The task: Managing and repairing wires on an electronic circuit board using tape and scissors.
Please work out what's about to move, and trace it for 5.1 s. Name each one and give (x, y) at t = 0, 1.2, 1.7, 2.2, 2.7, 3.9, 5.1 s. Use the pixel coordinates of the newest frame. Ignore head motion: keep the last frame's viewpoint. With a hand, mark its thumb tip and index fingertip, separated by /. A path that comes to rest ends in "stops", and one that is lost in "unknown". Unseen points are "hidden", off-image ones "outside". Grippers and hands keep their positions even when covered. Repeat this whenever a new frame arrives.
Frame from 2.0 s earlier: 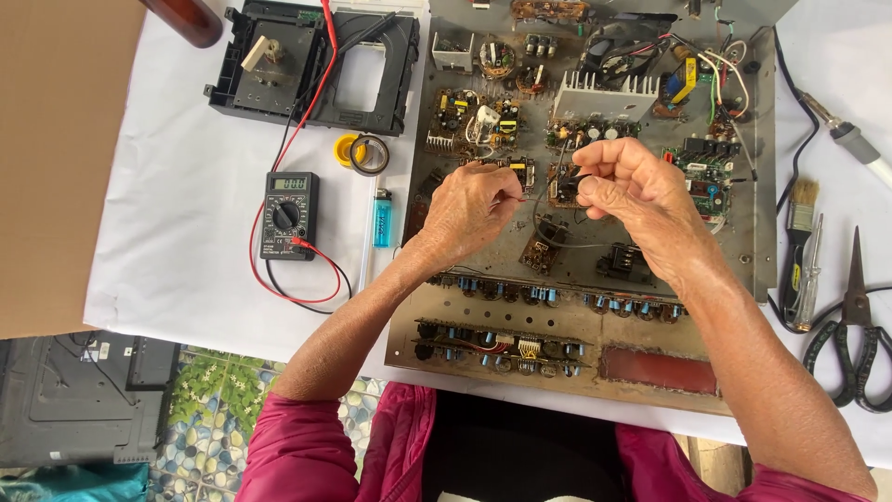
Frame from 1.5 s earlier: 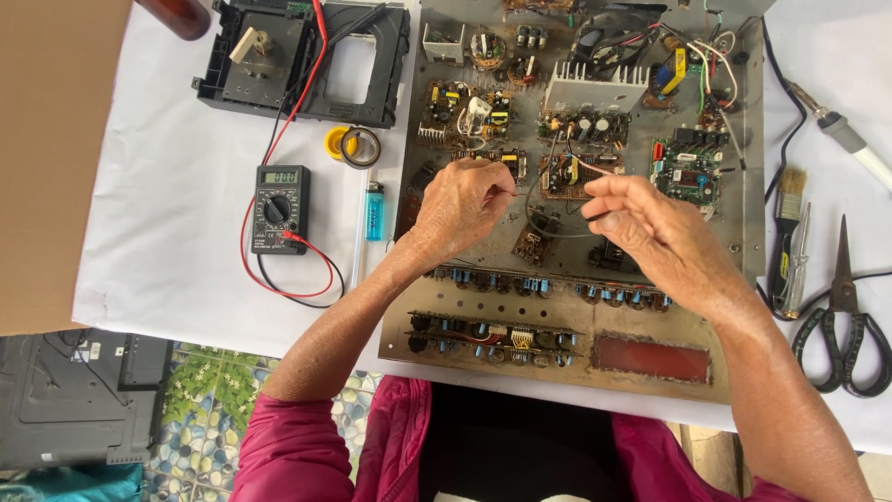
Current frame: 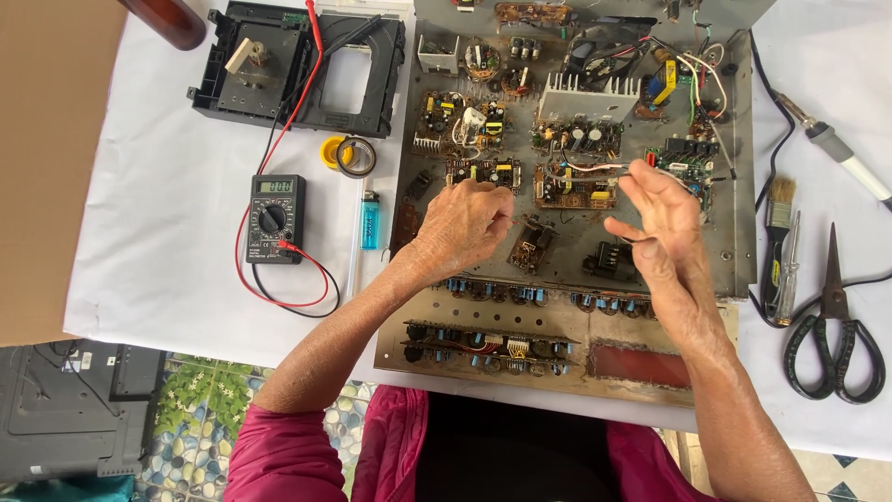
white and red cable: (602, 167) (590, 179) (611, 195) stops
thin grey wire: (578, 177) (586, 193) (583, 190) (586, 188) (579, 188) (573, 196) (577, 205)
left hand: (496, 222)/(494, 224) (538, 214)/(552, 213) (526, 205)/(540, 205) (524, 206)/(541, 201) (539, 216)/(540, 200) (544, 218)/(547, 203) (544, 221)/(550, 207)
right hand: (650, 245)/(640, 172) (647, 245)/(635, 186) (596, 279)/(586, 233) (573, 266)/(560, 230) (554, 273)/(560, 228) (554, 263)/(549, 227) (564, 258)/(556, 238)

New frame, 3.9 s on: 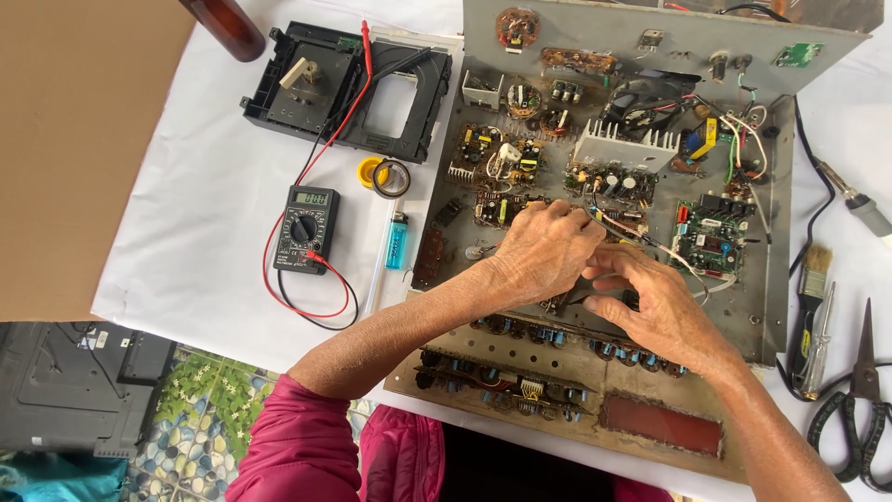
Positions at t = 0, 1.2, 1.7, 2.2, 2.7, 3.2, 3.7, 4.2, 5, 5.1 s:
thin grey wire: (610, 234) (613, 243) (614, 243) (616, 246) (617, 245) (616, 252) (621, 254) hidden hidden hidden
left hand: (578, 251)/(583, 237) (578, 255)/(584, 242) (580, 256)/(588, 244) (578, 257)/(584, 246) (578, 260)/(588, 245) (575, 243)/(583, 240) (590, 238)/(608, 229) (635, 243)/(646, 239) (671, 239)/(625, 257) (666, 239)/(617, 259)
right hand: (587, 297)/(584, 261) (597, 293)/(589, 272) (598, 298)/(591, 272) (598, 297)/(590, 275) (598, 294)/(591, 276) (594, 293)/(585, 275) (587, 298)/(587, 281) (601, 304)/(593, 300) (591, 295)/(581, 283) (592, 294)/(583, 282)

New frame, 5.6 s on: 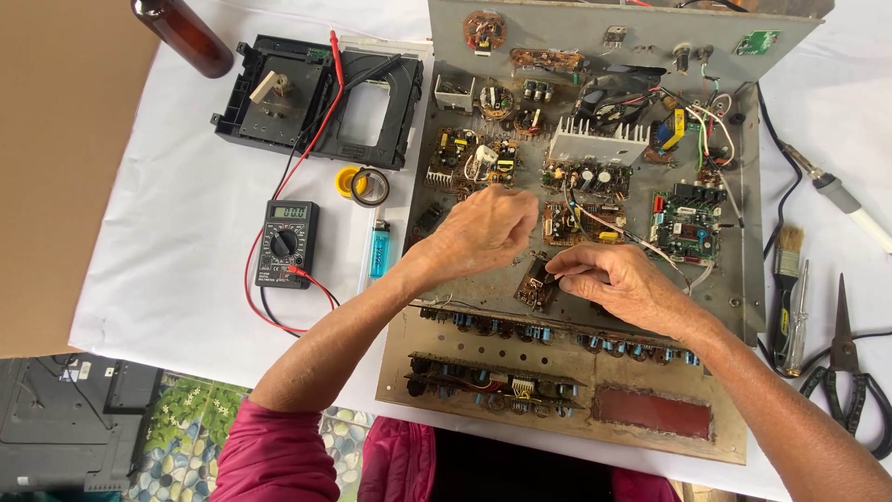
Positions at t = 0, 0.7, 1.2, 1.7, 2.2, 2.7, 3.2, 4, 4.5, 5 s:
thin grey wire: (555, 276) (539, 254) (537, 253) (538, 252) (539, 251) hidden hidden hidden (556, 244) (556, 239)
left hand: (521, 215)/(517, 231) (517, 247)/(510, 250) (520, 254)/(522, 253) (516, 245)/(514, 254) (516, 252)/(532, 249) (522, 245)/(538, 247) (527, 248)/(537, 255) (528, 246)/(530, 250) stops
right hand: (566, 282)/(554, 273) (553, 288)/(544, 273) (549, 284)/(542, 278) (547, 284)/(543, 275) (552, 279)/(544, 274) (554, 277)/(544, 274) (555, 278)/(545, 277) (554, 281)/(543, 280) (584, 260)/(569, 250) (565, 268)/(554, 255)

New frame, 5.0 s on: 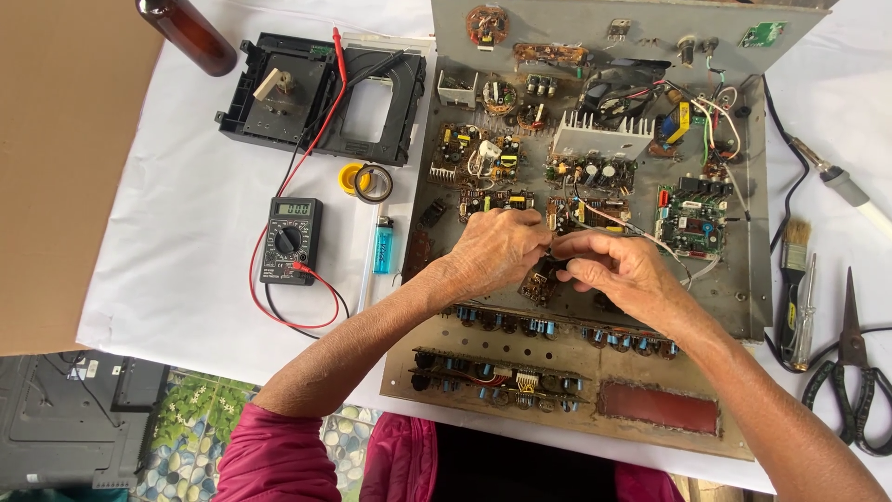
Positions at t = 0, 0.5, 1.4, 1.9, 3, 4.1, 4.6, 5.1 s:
thin grey wire: (560, 237) (560, 236) hidden hidden (568, 242) (601, 226) (596, 229) (593, 227)
right hand: (570, 267)/(558, 253) (562, 283)/(550, 259) (554, 285)/(541, 258) (543, 294)/(537, 265) (549, 290)/(542, 270) (571, 250)/(567, 231) (573, 248)/(563, 236) (576, 249)/(562, 238)

